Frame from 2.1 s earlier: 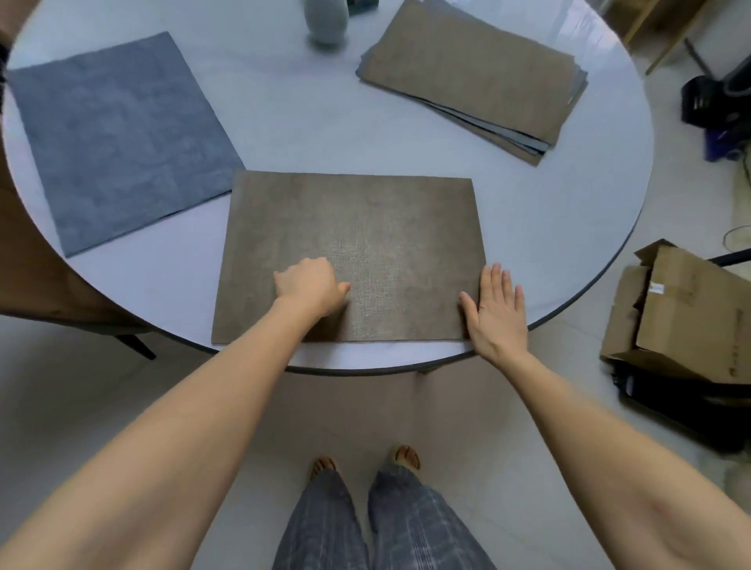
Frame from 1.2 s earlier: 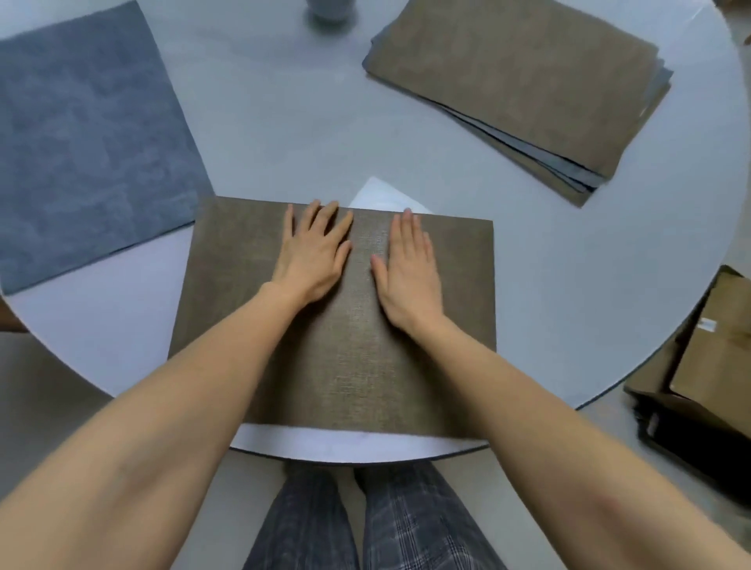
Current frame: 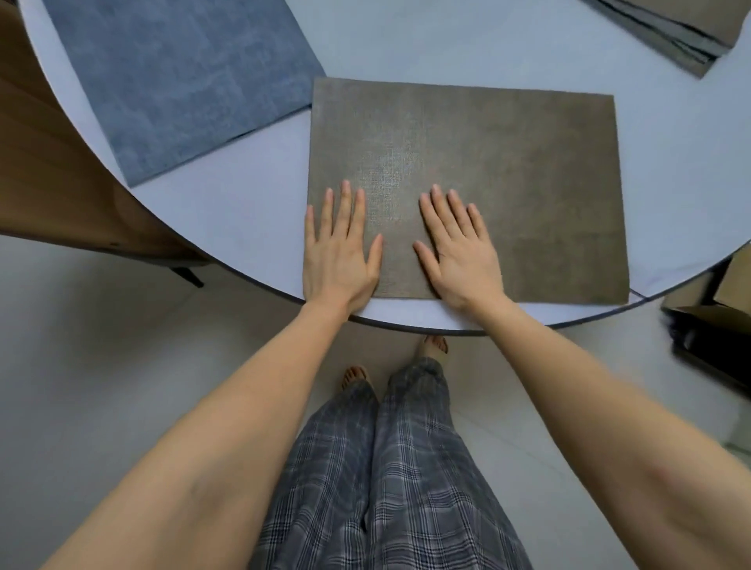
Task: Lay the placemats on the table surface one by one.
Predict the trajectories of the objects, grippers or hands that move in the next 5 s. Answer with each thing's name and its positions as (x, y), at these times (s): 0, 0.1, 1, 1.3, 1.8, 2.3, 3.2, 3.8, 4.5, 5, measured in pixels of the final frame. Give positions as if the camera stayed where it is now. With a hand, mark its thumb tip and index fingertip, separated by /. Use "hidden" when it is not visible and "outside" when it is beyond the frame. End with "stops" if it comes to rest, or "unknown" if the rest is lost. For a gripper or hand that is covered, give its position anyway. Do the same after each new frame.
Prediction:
stack of placemats: (681, 26) (681, 26) (681, 26) (681, 26) (681, 26) (681, 26) outside outside (420, 112) (408, 118)
brown placemat: (692, 14) (692, 14) (692, 14) (692, 14) (692, 14) (692, 14) outside outside (571, 29) (588, 19)
left hand: (376, 236)/(354, 192) (376, 236)/(355, 191) (545, 225)/(518, 197) (721, 148)/(688, 110) outside outside outside outside (558, 114)/(536, 131) (575, 133)/(574, 136)
right hand: (420, 243)/(430, 200) (480, 241)/(497, 200) (661, 270)/(671, 253) outside outside outside outside outside (617, 69)/(572, 53) (623, 33)/(602, 41)

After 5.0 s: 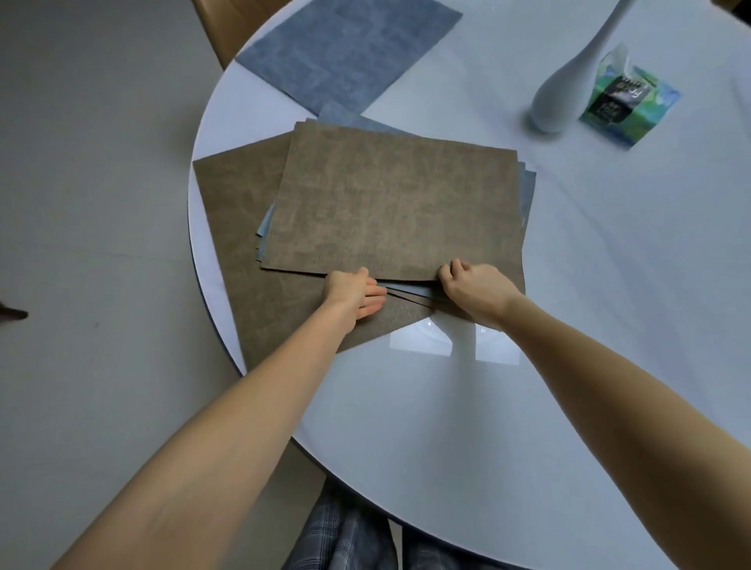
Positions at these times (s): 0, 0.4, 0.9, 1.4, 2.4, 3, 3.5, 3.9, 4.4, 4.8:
stack of placemats: (397, 212) (377, 195) stops
brown placemat: (397, 206) (466, 233) (596, 373) (596, 427) (594, 443) (595, 447) (580, 425) stops
left hand: (364, 273)/(377, 287) (416, 268)/(404, 274) (533, 448)/(515, 432) (479, 495)/(495, 513) (472, 508)/(483, 522) (479, 512)/(478, 532) (567, 489)/(546, 438) (579, 490)/(548, 441) (595, 377)/(578, 337) (588, 375)/(564, 336)
right hand: (478, 287)/(470, 280) (578, 304)/(548, 282) (717, 484)/(703, 476) (707, 547)/(693, 546) outside outside (590, 491)/(591, 442) (730, 523)/outside (624, 381)/(628, 339) (618, 365)/(635, 331)

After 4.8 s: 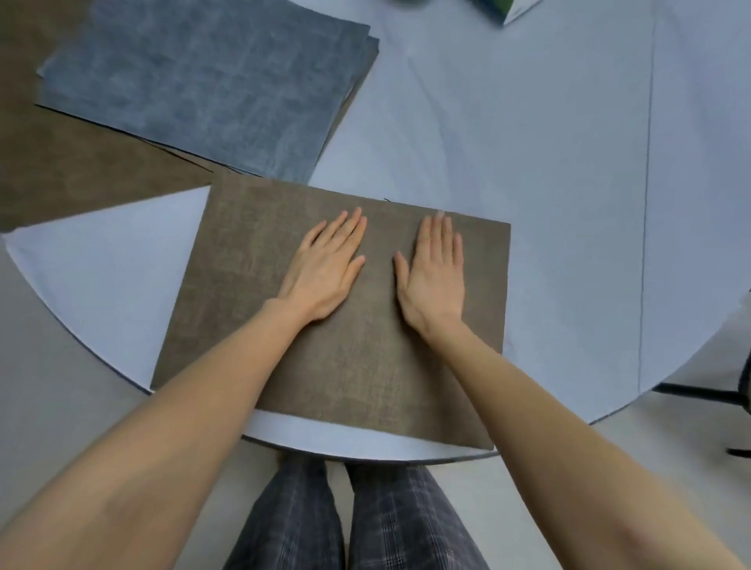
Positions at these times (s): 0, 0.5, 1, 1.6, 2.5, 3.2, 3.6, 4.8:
stack of placemats: (211, 80) (211, 80) (211, 80) (211, 80) (231, 60) (227, 69) stops
blue-gray placemat: (209, 78) (209, 78) (209, 78) (209, 78) (214, 46) (194, 51) (191, 38) (452, 172)
left hand: (363, 256)/(360, 219) (244, 265)/(218, 227) (222, 337)/(203, 289) (268, 221)/(218, 161) (276, 229)/(228, 171) (234, 197)/(193, 167) (226, 200)/(193, 177) (263, 143)/(275, 165)
right hand: (403, 250)/(434, 218) (352, 274)/(376, 238) (258, 360)/(270, 313) (301, 130)/(312, 142) (329, 94)/(335, 88) (275, 207)/(275, 170) (260, 146)/(271, 110) (632, 156)/(594, 107)

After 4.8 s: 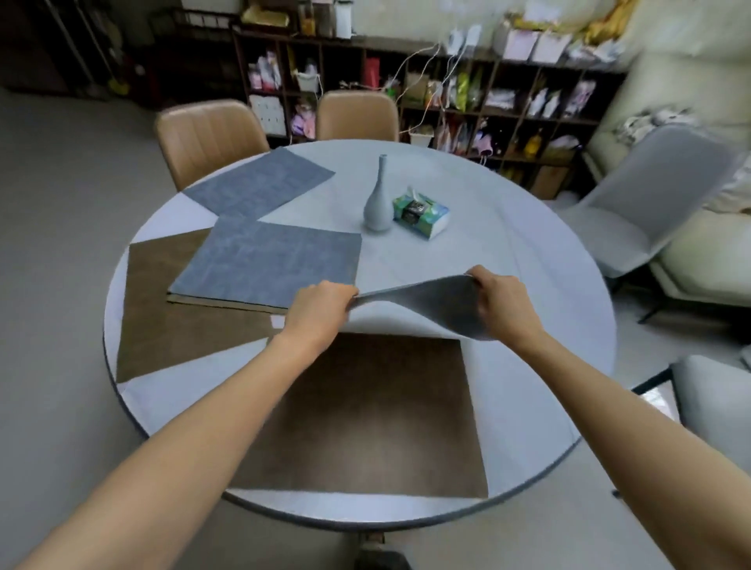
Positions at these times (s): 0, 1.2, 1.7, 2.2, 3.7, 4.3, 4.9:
blue-gray placemat: (422, 300) (537, 215) (512, 278) (546, 300) (562, 311) stops
left hand: (343, 299)/(347, 307) (482, 199)/(487, 198) (504, 334)/(498, 321) (557, 370)/(533, 352) (581, 385)/(561, 358) (592, 373)/(567, 359) (592, 373)/(567, 359)
right hand: (487, 290)/(469, 276) (598, 192)/(579, 174) (550, 268)/(548, 271) (594, 293)/(588, 298) (623, 309)/(610, 312) (626, 312)/(614, 315) (629, 313)/(614, 314)

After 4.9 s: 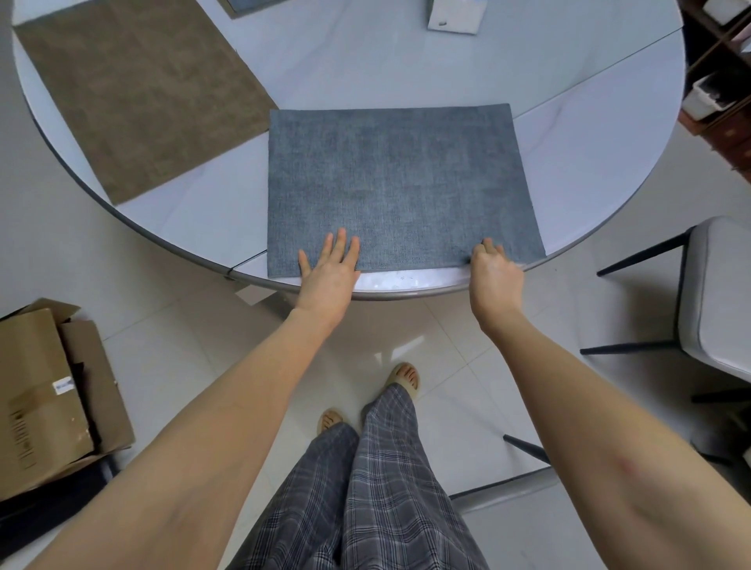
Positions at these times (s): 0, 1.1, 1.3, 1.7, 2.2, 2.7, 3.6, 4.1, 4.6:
left hand: (353, 267)/(351, 234) (354, 263)/(351, 230) (354, 263)/(351, 230) (352, 263)/(351, 231) (367, 232)/(353, 235) (404, 223)/(393, 189) (420, 128)/(406, 106) (420, 127)/(405, 106) (391, 102)/(381, 82)
right hand: (498, 283)/(481, 267) (500, 279)/(483, 259) (500, 279)/(484, 259) (500, 271)/(485, 257) (472, 241)/(478, 260) (470, 221)/(487, 189) (473, 110)/(491, 86) (483, 100)/(510, 83) (433, 104)/(456, 77)

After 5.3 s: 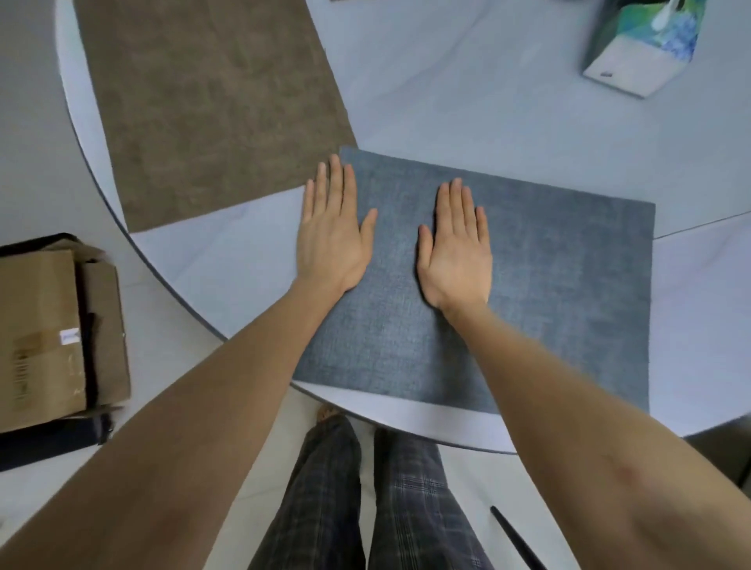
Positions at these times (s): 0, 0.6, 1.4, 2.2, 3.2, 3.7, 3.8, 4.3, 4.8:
left hand: (370, 210)/(342, 170) (358, 301)/(340, 253) (487, 328)/(463, 290) (285, 17)/outside (298, 85)/outside outside outside outside outside
right hand: (428, 224)/(450, 186) (394, 338)/(410, 291) (609, 411)/(638, 381) (412, 19)/(422, 31) outside outside outside outside outside

